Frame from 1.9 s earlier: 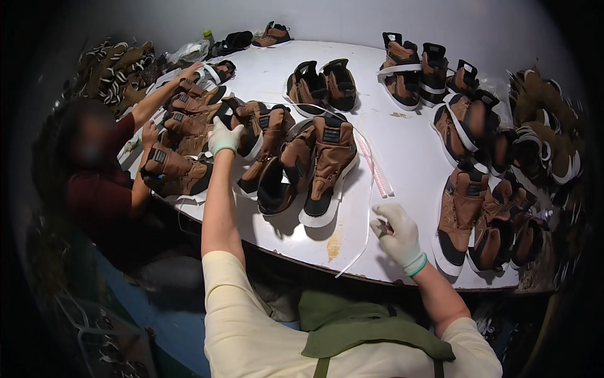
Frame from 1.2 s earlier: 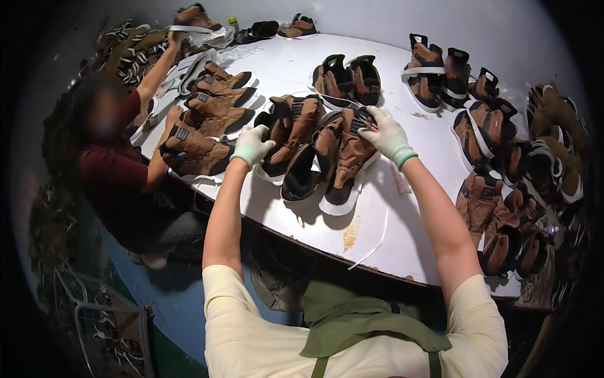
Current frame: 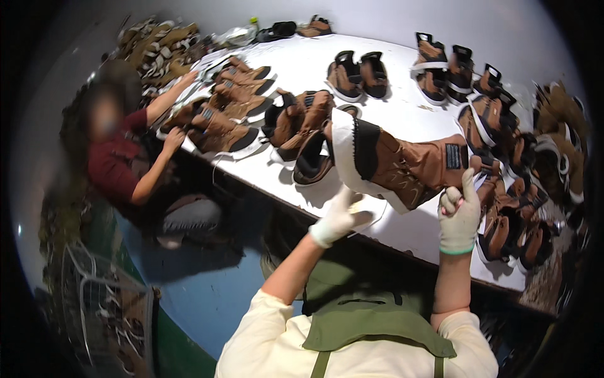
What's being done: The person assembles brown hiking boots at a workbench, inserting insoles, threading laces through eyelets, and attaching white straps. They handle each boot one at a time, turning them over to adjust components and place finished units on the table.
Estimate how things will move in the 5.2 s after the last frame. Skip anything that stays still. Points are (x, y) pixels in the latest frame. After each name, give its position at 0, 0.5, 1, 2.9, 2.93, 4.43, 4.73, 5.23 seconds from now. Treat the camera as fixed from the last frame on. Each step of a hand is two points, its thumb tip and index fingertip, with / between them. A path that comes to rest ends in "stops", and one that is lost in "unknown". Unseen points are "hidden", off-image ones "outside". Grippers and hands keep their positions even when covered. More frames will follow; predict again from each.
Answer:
brown hiking boot upper with white zipper edge: (396, 165) (388, 173) (431, 189) (493, 214) (492, 211) (414, 200) (417, 199) (418, 205)
left hand: (371, 212)/(364, 177) (369, 171)/(378, 160) (409, 181)/(423, 181) (409, 190)/(403, 177) (411, 190)/(405, 176) (393, 215)/(395, 204) (392, 213)/(391, 200) (388, 221)/(389, 216)
right hand: (471, 169)/(465, 186) (470, 208)/(463, 195) (461, 222)/(465, 211) (507, 264)/(508, 256) (508, 265)/(509, 256) (447, 220)/(461, 199) (469, 226)/(478, 213) (462, 210)/(466, 192)

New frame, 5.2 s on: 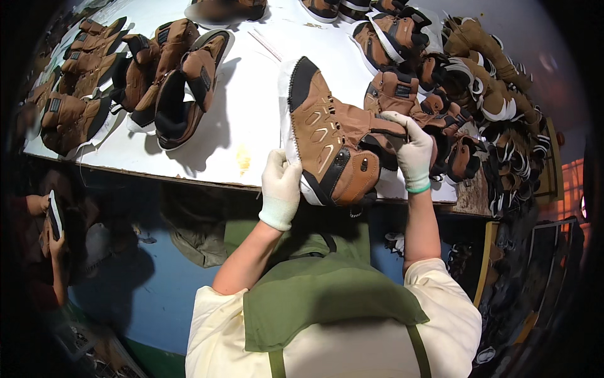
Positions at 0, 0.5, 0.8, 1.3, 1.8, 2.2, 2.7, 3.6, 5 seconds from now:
brown hiking boot upper with white zipper edge: (328, 137) (324, 140) (323, 140) (316, 136) (324, 129) (323, 129) (320, 131) (312, 130) (316, 105)
small pink-handled thread snips: hidden hidden hidden hidden (381, 145) (379, 143) (379, 127) hidden (350, 88)
left hand: (294, 163)/(294, 157) (293, 170)/(294, 163) (295, 165)/(296, 157) (295, 162)/(288, 150) (311, 158)/(320, 140) (307, 155)/(310, 151) (259, 217)/(252, 217) (280, 148)/(276, 134) (317, 148)/(254, 92)
right hand: (384, 136)/(386, 115) (378, 132)/(381, 113) (377, 129)/(377, 113) (359, 153)/(363, 138) (354, 148)/(353, 139) (359, 140)/(352, 137) (366, 122)/(352, 128) (351, 159)/(359, 142) (322, 99)/(322, 94)

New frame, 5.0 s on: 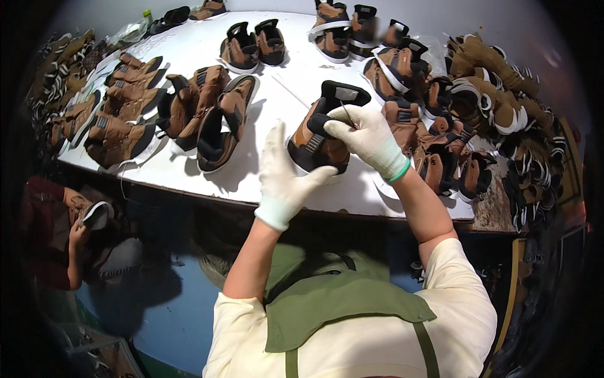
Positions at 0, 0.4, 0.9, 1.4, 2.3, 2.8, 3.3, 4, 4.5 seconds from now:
brown hiking boot upper with white zipper edge: (323, 132) (336, 137) (329, 136) (340, 138) (334, 132) (322, 138) (316, 146) (319, 133) (347, 105)
small pink-handled thread snips: (348, 116) hidden hidden hidden hidden hidden hidden hidden (379, 146)
left hand: (326, 167)/(275, 125) (347, 162)/(313, 128) (332, 154)/(313, 132) (353, 174)/(317, 132) (344, 171)/(350, 150) (304, 151)/(303, 140) (283, 170)/(294, 158) (286, 161)/(285, 127) (292, 149)/(289, 138)
right hand: (326, 127)/(328, 123) (348, 116)/(334, 113) (362, 118)/(350, 114) (353, 129)/(355, 119) (364, 139)/(357, 137) (362, 145)/(355, 162) (351, 146)/(347, 150) (361, 128)/(344, 125) (397, 114)/(385, 108)

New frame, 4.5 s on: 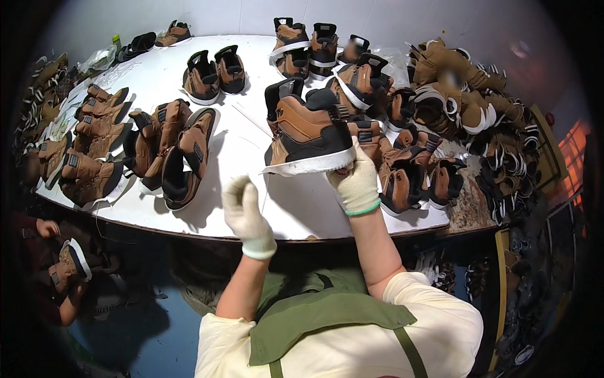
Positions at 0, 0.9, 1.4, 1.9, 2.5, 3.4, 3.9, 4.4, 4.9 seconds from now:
brown hiking boot upper with white zipper edge: (307, 132) (299, 135) (274, 136) (266, 137) (295, 138) (279, 161) (280, 171) (282, 167) (286, 172)
small pink-handled thread snips: (342, 171) (332, 183) (310, 191) (303, 192) (329, 192) (321, 177) (324, 182) (320, 186) hidden
left hand: (253, 184)/(250, 173) (287, 172)/(298, 171) (247, 173)/(260, 168) (238, 174)/(254, 166) (278, 169)/(290, 168) (249, 209)/(221, 181) (260, 208)/(244, 191) (258, 216)/(248, 196) (258, 214)/(247, 194)
right hand: (358, 136)/(345, 132) (348, 143)/(340, 151) (321, 147)/(307, 153) (313, 148)/(303, 155) (345, 149)/(332, 153) (301, 175)/(303, 182) (304, 181)/(305, 187) (301, 190)/(300, 189) (305, 204)/(303, 203)

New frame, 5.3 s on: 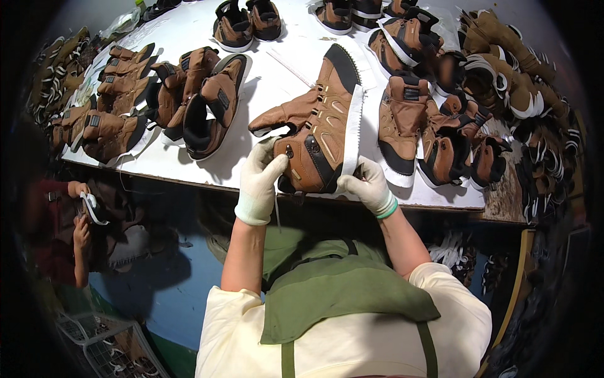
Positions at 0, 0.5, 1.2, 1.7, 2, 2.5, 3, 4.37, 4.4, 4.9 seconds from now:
brown hiking boot upper with white zipper edge: (321, 128) (330, 120) (333, 122) (282, 108) (269, 117) (277, 124) (310, 119) (322, 117) (322, 116) (345, 124)
left hand: (284, 156)/(283, 138) (296, 168)/(288, 146) (300, 173)/(293, 152) (266, 156)/(266, 140) (258, 153)/(260, 136) (266, 151)/(277, 136) (252, 153)/(267, 139) (290, 167)/(281, 145) (290, 166)/(280, 145) (310, 179)/(300, 156)
right hand: (338, 177)/(339, 176) (351, 164)/(353, 171) (376, 152)/(366, 166) (389, 169)/(363, 166) (377, 173)/(364, 173) (336, 207)/(337, 190) (313, 202)/(316, 153) (355, 160)/(358, 144) (360, 158)/(364, 142) (383, 125)/(373, 120)

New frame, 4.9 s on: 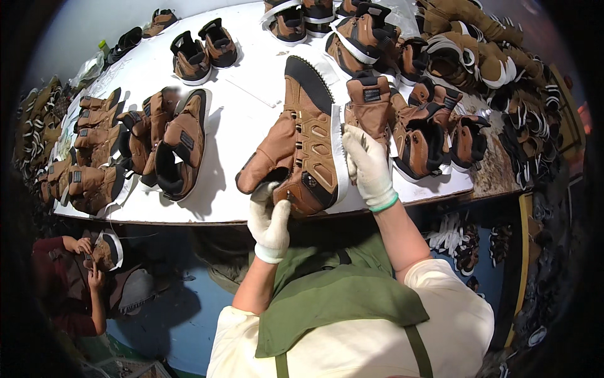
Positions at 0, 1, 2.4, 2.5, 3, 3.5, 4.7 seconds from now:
brown hiking boot upper with white zipper edge: (307, 142) (322, 144) (309, 155) (310, 153) (310, 150) (312, 150) (313, 127)
left hand: (282, 203)/(269, 182) (309, 214)/(299, 194) (281, 191)/(287, 174) (276, 190)/(285, 172) (295, 202)/(284, 175) (301, 203)/(281, 175) (315, 184)/(310, 166)
right hand: (345, 135)/(335, 131) (344, 133)/(344, 139) (333, 115)/(322, 120) (334, 114)/(321, 119) (338, 117)/(326, 123) (342, 119)/(326, 121) (353, 160)/(356, 147)

